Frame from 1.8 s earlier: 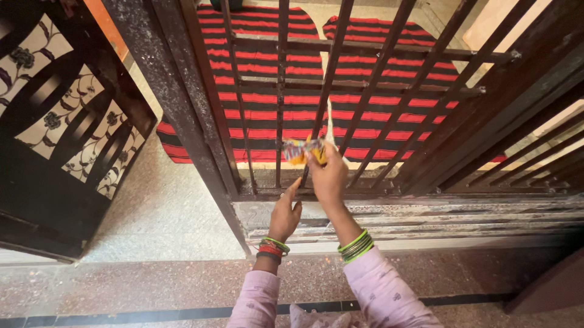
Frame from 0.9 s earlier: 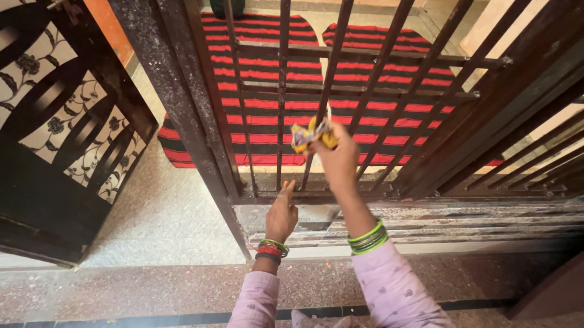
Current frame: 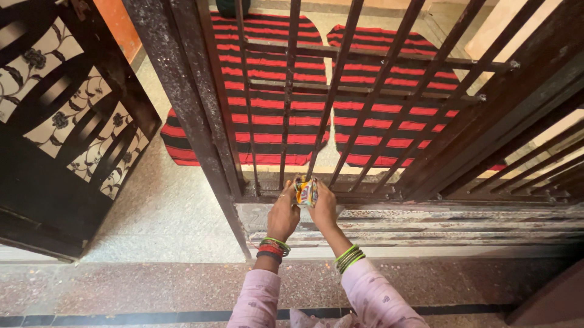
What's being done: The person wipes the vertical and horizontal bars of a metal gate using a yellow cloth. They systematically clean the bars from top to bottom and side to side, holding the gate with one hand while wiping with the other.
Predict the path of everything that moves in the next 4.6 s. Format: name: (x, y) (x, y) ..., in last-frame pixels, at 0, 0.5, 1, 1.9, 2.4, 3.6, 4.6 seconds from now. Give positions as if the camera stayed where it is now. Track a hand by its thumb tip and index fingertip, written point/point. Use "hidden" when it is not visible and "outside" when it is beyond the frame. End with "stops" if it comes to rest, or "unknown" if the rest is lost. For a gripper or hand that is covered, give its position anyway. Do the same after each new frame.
yellow patterned cloth: (306, 190) (327, 135) (317, 173) (331, 127) (313, 193) (316, 192) (343, 157)
right hand: (307, 200)/(311, 184) (320, 142)/(327, 124) (318, 173)/(317, 168) (328, 128)/(330, 116) (309, 197)/(310, 190) (315, 198)/(315, 186) (350, 160)/(359, 144)

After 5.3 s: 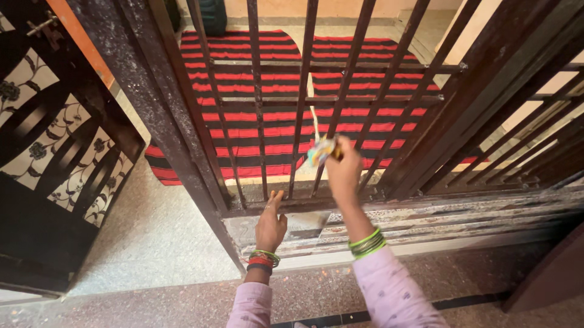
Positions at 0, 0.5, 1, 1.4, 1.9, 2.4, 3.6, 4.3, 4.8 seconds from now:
yellow patterned cloth: (324, 151) (318, 177) (340, 198) (367, 139) (352, 171) (349, 174) (338, 192) (367, 124) (341, 191)
right hand: (327, 153)/(332, 140) (321, 177)/(326, 165) (340, 198)/(345, 187) (368, 140)/(375, 122) (351, 174)/(354, 164) (344, 178)/(350, 165) (336, 190)/(340, 185) (365, 130)/(374, 130) (332, 193)/(335, 192)

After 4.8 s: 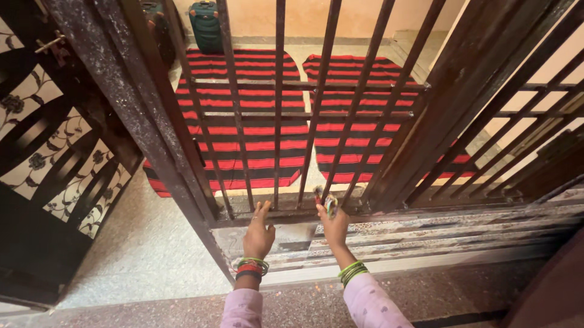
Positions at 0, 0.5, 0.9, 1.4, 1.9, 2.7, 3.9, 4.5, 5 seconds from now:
yellow patterned cloth: (328, 202) (350, 146) (343, 163) (327, 198) (343, 145) (334, 176) (353, 205) (378, 137) (343, 204)
right hand: (319, 204)/(322, 203) (353, 151)/(339, 152) (332, 163)/(341, 162) (336, 193)/(327, 191) (332, 148)/(336, 152) (323, 175)/(329, 175) (343, 207)/(347, 207) (366, 134)/(372, 135) (335, 205)/(339, 205)

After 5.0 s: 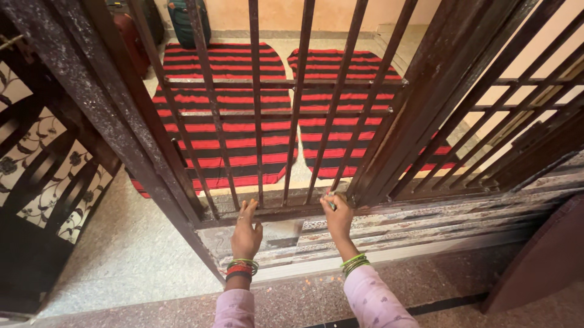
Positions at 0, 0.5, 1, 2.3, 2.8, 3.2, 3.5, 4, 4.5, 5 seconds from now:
yellow patterned cloth: (330, 199) (344, 201) (353, 199) (355, 185) (369, 158) (383, 134) (350, 192) (348, 203) (393, 123) (403, 128)
right hand: (322, 200)/(326, 199) (339, 203)/(343, 198) (352, 200)/(358, 193) (348, 185)/(353, 183) (362, 155)/(363, 157) (378, 140)/(385, 124) (353, 192)/(348, 180) (353, 203)/(349, 194) (400, 122)/(402, 112) (396, 141)/(393, 127)

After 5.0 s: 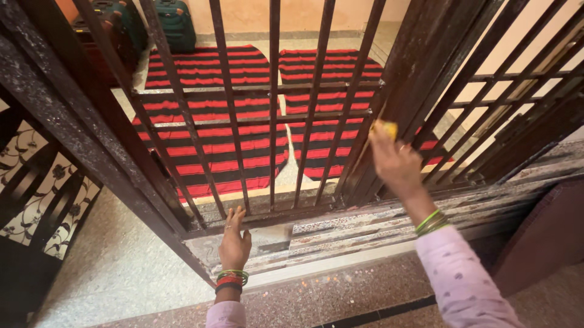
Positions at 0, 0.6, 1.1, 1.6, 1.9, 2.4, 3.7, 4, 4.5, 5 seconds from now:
yellow patterned cloth: (385, 130) (352, 188) (419, 56) (422, 51) (423, 47) (425, 42) (340, 201) (363, 145) (377, 109) (336, 203)
right hand: (379, 144)/(375, 130) (354, 196)/(346, 189) (415, 62)/(417, 55) (358, 185)/(351, 175) (349, 203)/(346, 196) (425, 64)/(421, 57) (347, 199)/(347, 194) (368, 145)/(369, 133) (376, 112)/(383, 100) (335, 202)/(339, 199)

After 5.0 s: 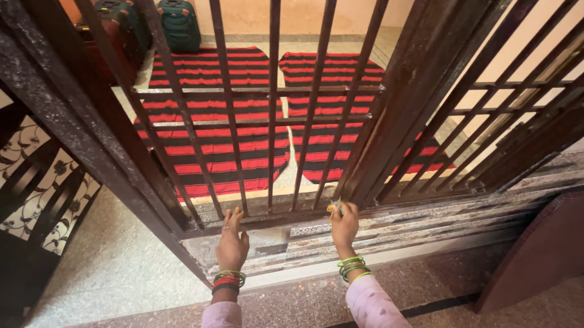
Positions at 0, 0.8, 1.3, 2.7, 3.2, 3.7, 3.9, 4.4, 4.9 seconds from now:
yellow patterned cloth: (335, 208) (385, 74) (368, 105) (372, 70) (350, 85) (335, 115) (320, 116) (312, 112) (325, 104)
right hand: (334, 207)/(338, 204) (373, 94)/(375, 78) (356, 124)/(358, 109) (348, 84)/(351, 72) (328, 104)/(327, 91) (320, 124)/(321, 116) (317, 122)/(318, 117) (298, 122)/(303, 113) (302, 112)/(302, 103)

